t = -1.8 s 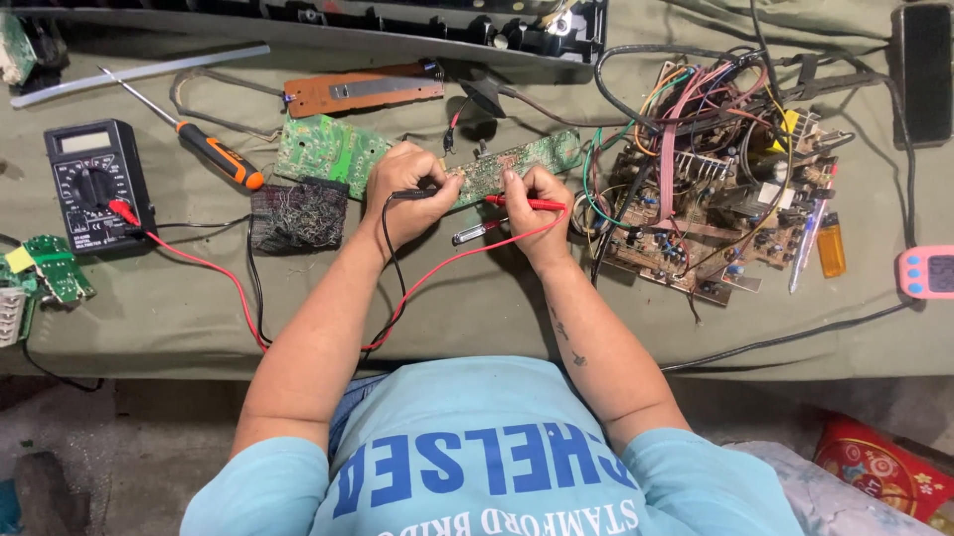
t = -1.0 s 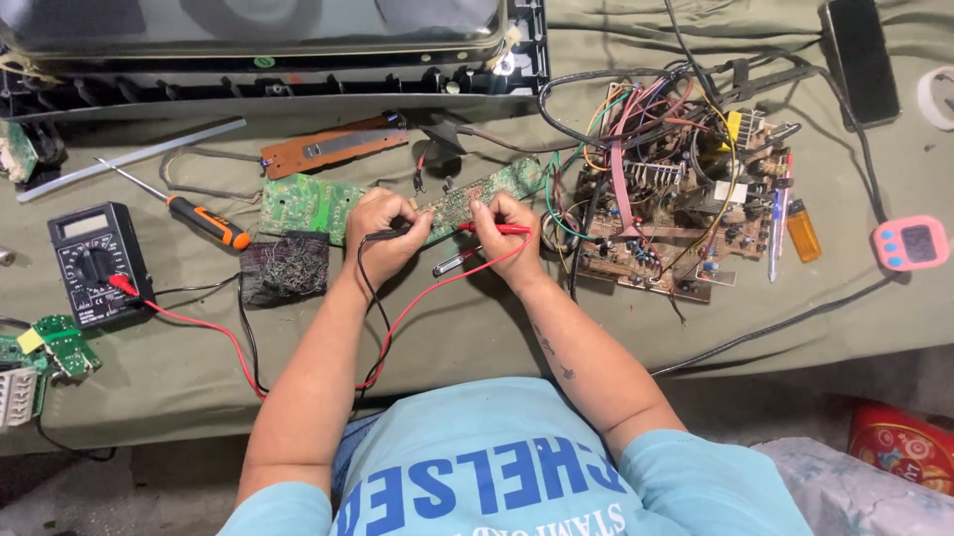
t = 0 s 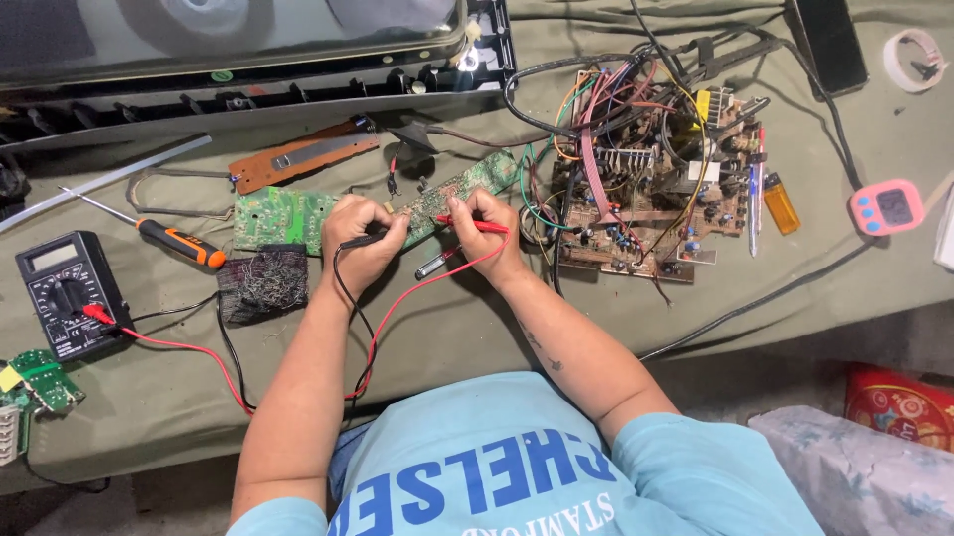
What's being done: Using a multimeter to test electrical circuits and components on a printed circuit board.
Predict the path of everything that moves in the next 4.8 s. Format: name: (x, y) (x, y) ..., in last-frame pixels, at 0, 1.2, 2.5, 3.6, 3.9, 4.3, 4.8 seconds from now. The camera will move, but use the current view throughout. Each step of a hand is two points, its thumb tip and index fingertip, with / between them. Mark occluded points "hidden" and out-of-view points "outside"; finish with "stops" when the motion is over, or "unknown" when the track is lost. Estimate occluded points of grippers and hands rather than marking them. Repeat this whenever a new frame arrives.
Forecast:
right hand: (453, 199)/(465, 223) (436, 206)/(442, 215) (437, 205)/(441, 217) (446, 204)/(464, 219) stops

